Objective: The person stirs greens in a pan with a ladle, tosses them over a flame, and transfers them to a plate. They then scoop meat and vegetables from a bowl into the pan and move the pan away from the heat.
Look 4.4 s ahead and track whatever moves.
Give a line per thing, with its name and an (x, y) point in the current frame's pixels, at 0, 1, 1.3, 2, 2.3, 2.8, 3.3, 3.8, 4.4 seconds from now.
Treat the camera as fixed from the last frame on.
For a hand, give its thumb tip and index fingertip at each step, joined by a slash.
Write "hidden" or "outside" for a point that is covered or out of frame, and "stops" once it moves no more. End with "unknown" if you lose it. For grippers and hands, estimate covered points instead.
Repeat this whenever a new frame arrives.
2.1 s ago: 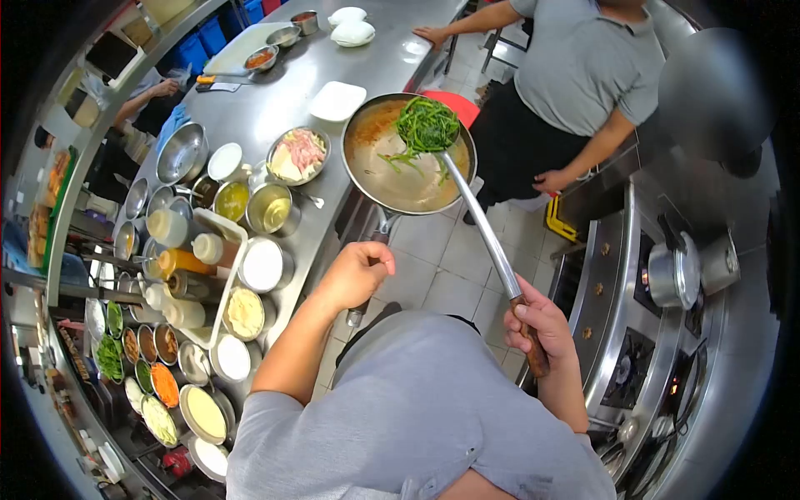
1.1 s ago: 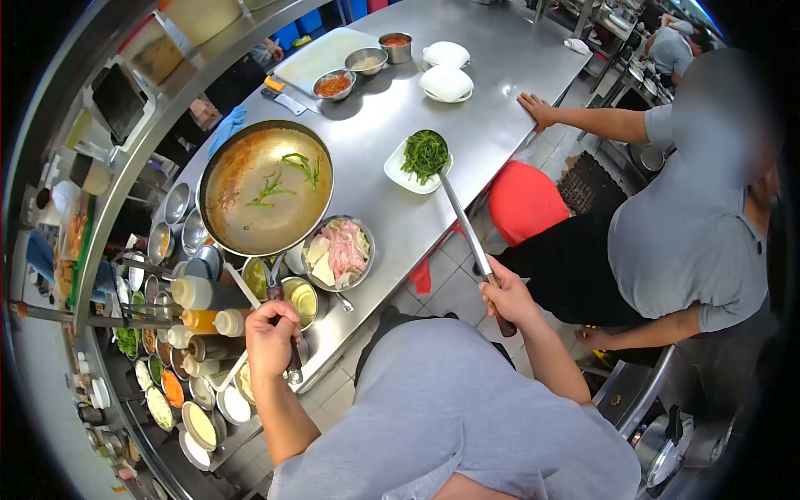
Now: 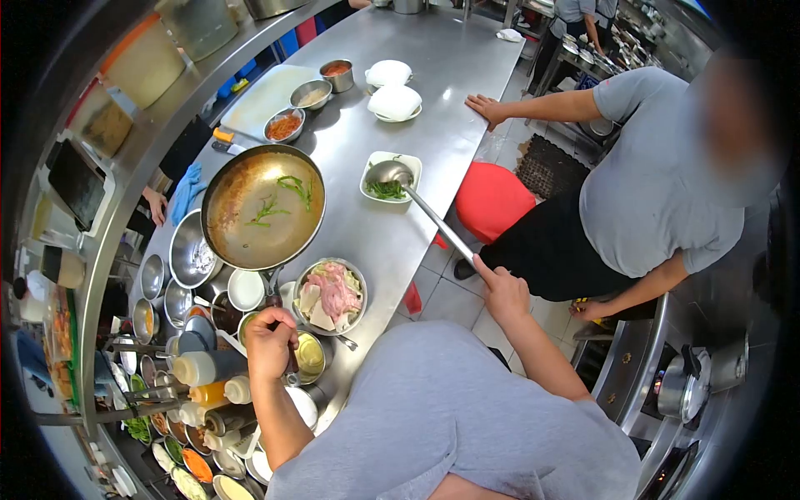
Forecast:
frying pan: (264, 209) (366, 146) (356, 144) (331, 169) (302, 189) (274, 212) (281, 211) (287, 209) (356, 165)
long metal ladle with wooden handle: (432, 216) (409, 193) (441, 224) (397, 230) (373, 247) (351, 256) (352, 256) (357, 252) (397, 228)
left hand: (290, 318)/(290, 320) (338, 273)/(343, 272) (326, 267)/(333, 268) (313, 283)/(314, 286) (301, 304)/(298, 307) (289, 322)/(287, 323) (292, 318)/(290, 319) (296, 318)/(295, 322) (323, 286)/(327, 289)
right hand: (488, 286)/(478, 256) (468, 269)/(465, 240) (510, 281)/(497, 259) (463, 294)/(452, 268) (453, 300)/(435, 281) (439, 303)/(420, 284) (439, 305)/(422, 284) (440, 305)/(430, 282) (468, 288)/(453, 263)

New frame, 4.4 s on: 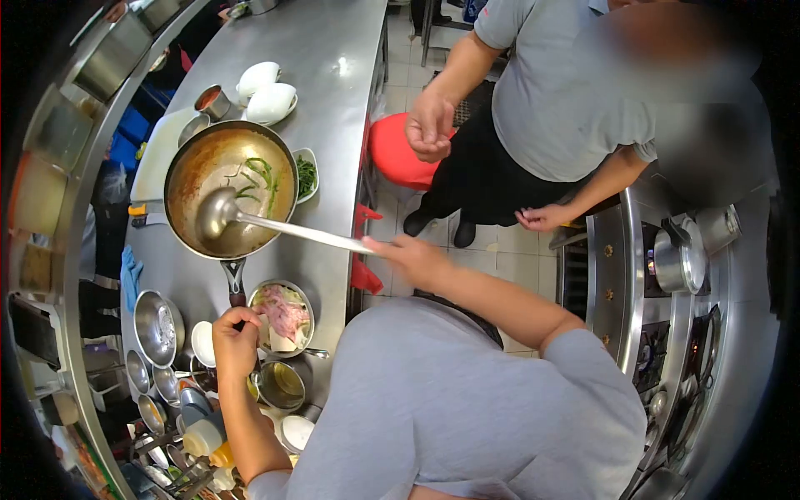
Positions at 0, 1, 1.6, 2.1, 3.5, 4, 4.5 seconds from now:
frying pan: (231, 191) (230, 176) (230, 167) (225, 162) (229, 162) stops
long metal ladle with wooden handle: (298, 231) (322, 188) (330, 174) (323, 215) (344, 184) (345, 197) (326, 202)
left hand: (254, 318)/(258, 320) (250, 310)/(254, 309) (248, 300)/(251, 296) (249, 291)/(253, 288) (244, 289)/(246, 287) (240, 294)/(242, 289) (240, 299)/(240, 296)
right hand: (395, 257)/(367, 240) (415, 223)/(392, 207) (415, 221)/(396, 201) (405, 266)/(390, 236) (424, 236)/(409, 211) (426, 245)/(411, 220) (404, 246)/(388, 220)

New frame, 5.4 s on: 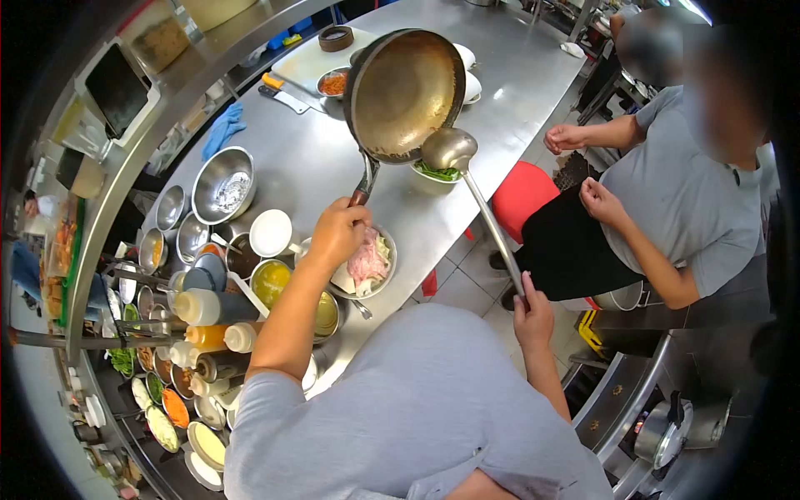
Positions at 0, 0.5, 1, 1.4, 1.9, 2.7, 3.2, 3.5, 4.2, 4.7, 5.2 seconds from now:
frying pan: (404, 97) (370, 107) (346, 100) (381, 94) (395, 94) (435, 295) (460, 354) (461, 300) (391, 243) (353, 247) (367, 374)
long metal ladle with wooden handle: (482, 210) (502, 203) (501, 255) (495, 256) (491, 305) (514, 402) (502, 431) (521, 429) (485, 464) (483, 464) (499, 408)
left hand: (361, 220)/(367, 219) (369, 217)/(363, 216) (345, 203)/(338, 203) (363, 203)/(355, 200) (376, 210)/(369, 210) (412, 399)/(404, 403) (430, 438)/(421, 442) (418, 415)/(410, 418) (361, 371)/(355, 369) (339, 374)/(337, 373) (358, 460)/(360, 461)
right hand: (520, 297)/(526, 270) (511, 306)/(524, 283) (523, 363)/(522, 344) (538, 352)/(543, 330) (506, 400)/(518, 381) (516, 471)/(523, 456) (528, 499)/(534, 482) (527, 488)/(535, 471) (471, 479)/(470, 481) (477, 476)/(478, 476) (500, 433)/(503, 433)

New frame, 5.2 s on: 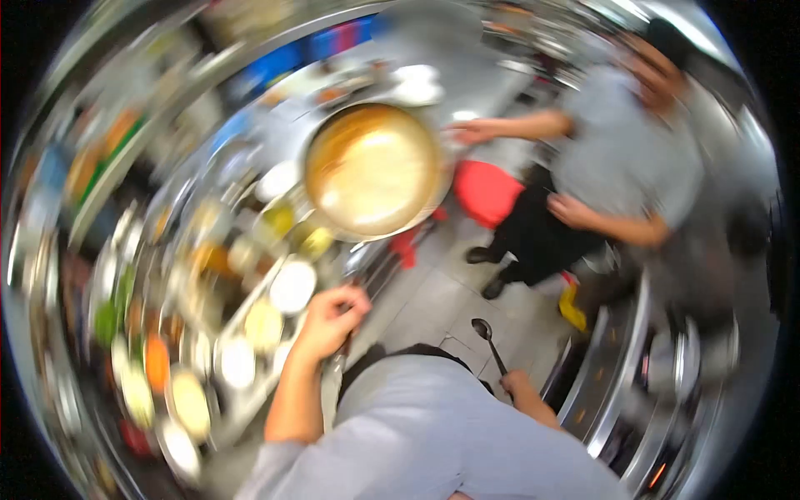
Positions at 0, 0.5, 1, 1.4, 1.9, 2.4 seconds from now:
frying pan: (374, 171) (181, 472) outside hidden hidden hidden
long metal ladle with wooden handle: (495, 354) (436, 416) (361, 475) outside hidden hidden
left hand: (362, 308)/(365, 308) outside outside outside unknown
right hand: (503, 380)/(506, 382) (492, 391)/(498, 389) (384, 474)/(388, 465) outside outside unknown

